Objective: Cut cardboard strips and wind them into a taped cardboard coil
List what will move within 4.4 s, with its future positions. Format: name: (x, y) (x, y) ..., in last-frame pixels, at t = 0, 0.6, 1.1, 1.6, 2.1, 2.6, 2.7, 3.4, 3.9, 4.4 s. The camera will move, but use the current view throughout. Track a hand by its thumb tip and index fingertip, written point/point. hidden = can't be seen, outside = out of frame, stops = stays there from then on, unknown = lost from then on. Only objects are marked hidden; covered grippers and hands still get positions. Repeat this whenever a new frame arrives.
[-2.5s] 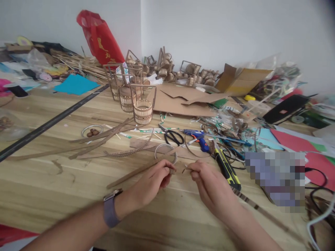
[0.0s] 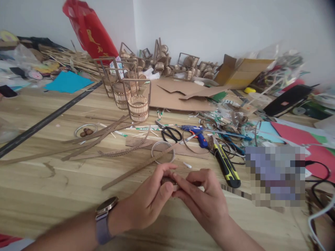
coiled corrugated cardboard strip: (172, 181) (174, 179) (174, 189) (174, 184) (174, 184) (178, 183) (176, 180) (166, 170) (172, 176) (171, 177)
left hand: (172, 183)/(176, 169) (181, 196)/(177, 172) (180, 203)/(183, 196) (183, 207)/(180, 185) (181, 206)/(178, 185) (181, 203)/(178, 180) (183, 197)/(174, 180) (169, 179)/(172, 167) (177, 187)/(180, 171) (175, 184)/(180, 169)
right hand: (176, 185)/(171, 175) (184, 186)/(174, 175) (186, 193)/(175, 189) (188, 190)/(175, 184) (185, 189)/(176, 183) (186, 190)/(179, 189) (190, 188)/(179, 187) (178, 188)/(179, 186) (178, 184)/(176, 181) (177, 186)/(174, 179)

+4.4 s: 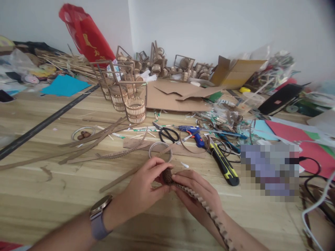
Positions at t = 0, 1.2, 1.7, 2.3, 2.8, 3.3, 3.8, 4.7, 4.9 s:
coiled corrugated cardboard strip: (167, 176) (172, 184) (172, 186) (171, 188) (166, 182) (166, 185) (167, 189) (169, 186) (169, 186)
roll of white tape: (161, 153) (161, 153) (161, 153) (161, 153) (161, 153) (165, 159) (172, 160) (165, 157) (166, 157)
flat brown cardboard strip: (134, 170) (134, 170) (134, 170) (134, 170) (134, 170) (148, 164) (162, 158) (144, 167) (144, 167)
left hand: (172, 184)/(176, 169) (178, 194)/(181, 183) (171, 196)/(176, 181) (175, 199)/(175, 186) (171, 192)/(169, 185) (169, 197)/(168, 186) (179, 204)/(171, 193) (171, 196)/(170, 188) (171, 196)/(170, 189)
right hand: (174, 185)/(170, 179) (179, 179)/(176, 185) (175, 180)/(177, 184) (174, 176)/(174, 181) (175, 164)/(168, 161) (175, 164)/(168, 164) (183, 160)/(181, 154) (184, 161)/(175, 160) (182, 162)/(175, 161)

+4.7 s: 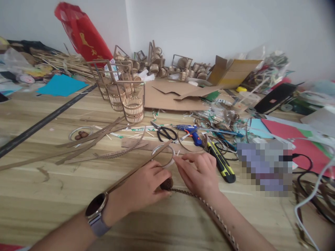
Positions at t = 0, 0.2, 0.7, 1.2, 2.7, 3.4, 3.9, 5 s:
coiled corrugated cardboard strip: (167, 184) (167, 184) (168, 187) (166, 179) (168, 174) (169, 174) (169, 174) (169, 179)
roll of white tape: (163, 155) (164, 155) (163, 159) (166, 152) (172, 153) stops
flat brown cardboard strip: (142, 166) (142, 166) (138, 172) (142, 160) (148, 154) stops
small piece of white tape: hidden hidden hidden (198, 146) (179, 170) (177, 169) (178, 169) (174, 170)
left hand: (169, 194)/(168, 186) (169, 194)/(168, 187) (168, 194)/(169, 188) (166, 187)/(168, 182) (166, 179)/(176, 181) (170, 182)/(176, 184) (168, 182)/(175, 184) (162, 179)/(174, 177)
right hand: (182, 160)/(173, 158) (180, 160)/(173, 160) (181, 160)/(178, 162) (197, 147)/(196, 148) (184, 168)/(181, 167) (176, 174)/(177, 169) (175, 173)/(179, 169) (176, 173)/(175, 169)

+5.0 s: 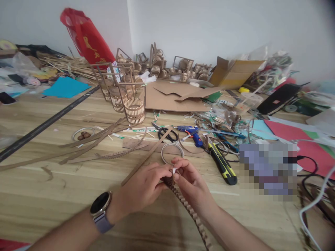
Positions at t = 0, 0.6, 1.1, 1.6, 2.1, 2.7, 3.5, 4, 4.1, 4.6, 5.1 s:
coiled corrugated cardboard strip: (169, 180) (168, 178) (169, 177) (167, 174) (168, 173) (170, 169) (172, 175) (174, 176) (174, 175) stops
left hand: (162, 180)/(174, 178) (160, 180)/(162, 190) (159, 178)/(162, 189) (160, 177)/(162, 187) (160, 175)/(169, 168) (167, 175)/(171, 166) (169, 176)/(168, 171) (169, 176)/(168, 170) (170, 178)/(167, 174) (169, 173)/(162, 175) (170, 174)/(163, 177)
right hand: (176, 174)/(175, 169) (174, 174)/(171, 166) (173, 173)/(170, 174) (172, 174)/(167, 169) (170, 175)/(165, 166) (171, 170)/(167, 163) (169, 177)/(169, 164) (173, 174)/(179, 166) (173, 174)/(180, 165) (170, 177)/(176, 166) (168, 176)/(173, 155)

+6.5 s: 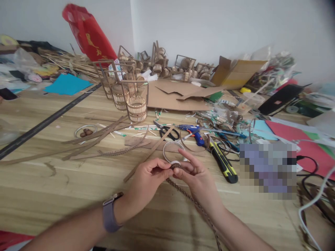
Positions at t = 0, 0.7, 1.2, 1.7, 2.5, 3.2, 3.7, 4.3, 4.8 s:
coiled corrugated cardboard strip: (175, 167) (167, 157) (168, 161) (170, 167) (170, 170) (169, 167) (170, 173) stops
left hand: (174, 170)/(170, 171) (166, 159)/(159, 156) (168, 162)/(159, 159) (172, 168)/(162, 165) (174, 170)/(164, 167) (171, 168)/(161, 164) (175, 174)/(164, 170) stops
right hand: (173, 169)/(176, 150) (167, 182)/(161, 177) (176, 171)/(175, 173) (179, 176)/(175, 176) (176, 181)/(172, 176) (184, 170)/(178, 167) (177, 168)/(173, 171) (177, 171)/(173, 175) (177, 169)/(174, 174)

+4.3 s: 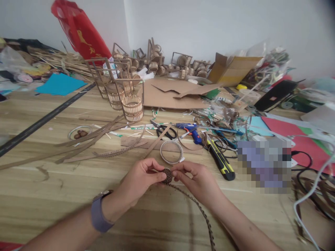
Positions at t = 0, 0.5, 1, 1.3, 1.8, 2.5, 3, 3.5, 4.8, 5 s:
coiled corrugated cardboard strip: (167, 176) (167, 175) (167, 175) (167, 176) (171, 187) (161, 167) (163, 170) (168, 185) (165, 171) (165, 171)
small piece of white tape: hidden hidden hidden hidden (177, 162) (177, 169) (178, 170) (178, 170) hidden hidden
left hand: (171, 177)/(162, 173) (172, 175)/(162, 172) (171, 174)/(161, 171) (171, 175)/(162, 172) (176, 187)/(163, 180) (165, 166)/(154, 162) (166, 170)/(154, 163) (171, 185)/(151, 175) (161, 173)/(161, 168) (166, 169)/(169, 168)
right hand: (174, 171)/(170, 175) (174, 168)/(171, 174) (177, 172)/(171, 175) (177, 175)/(175, 180) (183, 164)/(182, 166) (178, 169)/(175, 164) (177, 182)/(178, 182) (174, 187)/(175, 184) (171, 174)/(173, 181) (171, 172)/(173, 177)

